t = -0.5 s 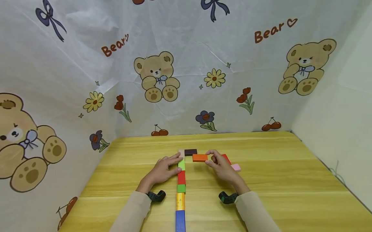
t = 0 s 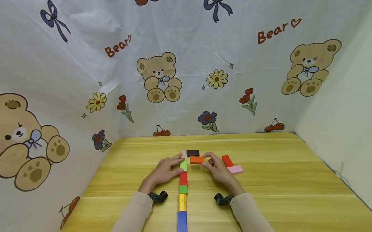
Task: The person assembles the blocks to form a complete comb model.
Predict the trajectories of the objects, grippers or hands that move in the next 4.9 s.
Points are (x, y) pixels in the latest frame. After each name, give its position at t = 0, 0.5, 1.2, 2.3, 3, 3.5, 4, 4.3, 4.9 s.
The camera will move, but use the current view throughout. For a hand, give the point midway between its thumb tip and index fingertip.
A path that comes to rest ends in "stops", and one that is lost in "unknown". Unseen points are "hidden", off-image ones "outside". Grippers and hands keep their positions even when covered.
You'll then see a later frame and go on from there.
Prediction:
right hand: (205, 161) (202, 162) (201, 165) (201, 166) (206, 164) (219, 161) (237, 158) (243, 161) (242, 166)

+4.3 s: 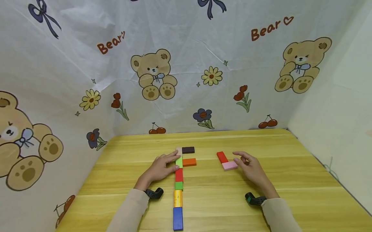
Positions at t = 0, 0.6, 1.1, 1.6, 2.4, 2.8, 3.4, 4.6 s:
pink rectangular block: (230, 166) (230, 166) (230, 166) (230, 165) (230, 164) (232, 157) (218, 157) (192, 170)
right hand: (237, 157) (236, 162) (236, 164) (236, 165) (237, 165) (238, 159) (225, 159) (198, 171)

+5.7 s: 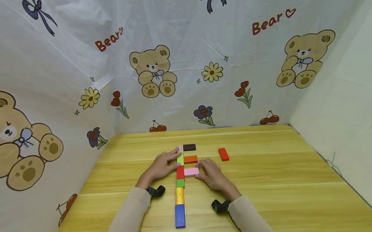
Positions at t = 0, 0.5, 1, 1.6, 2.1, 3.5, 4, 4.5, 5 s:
red rectangular block: (224, 154) (224, 154) (224, 154) (224, 154) (224, 154) (223, 154) (223, 153) (226, 145) (225, 142)
right hand: (198, 172) (198, 173) (199, 166) (215, 151) (227, 149) (228, 158) (229, 156) (231, 150) (231, 146)

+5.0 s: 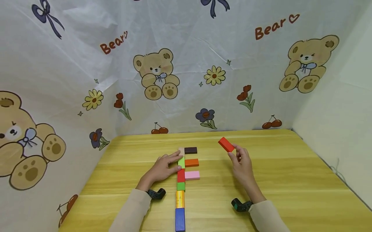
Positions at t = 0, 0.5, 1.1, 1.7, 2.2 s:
red rectangular block: (227, 145) (218, 151) (203, 166) (196, 180) (193, 186)
right hand: (232, 149) (225, 155) (210, 169) (202, 181) (200, 187)

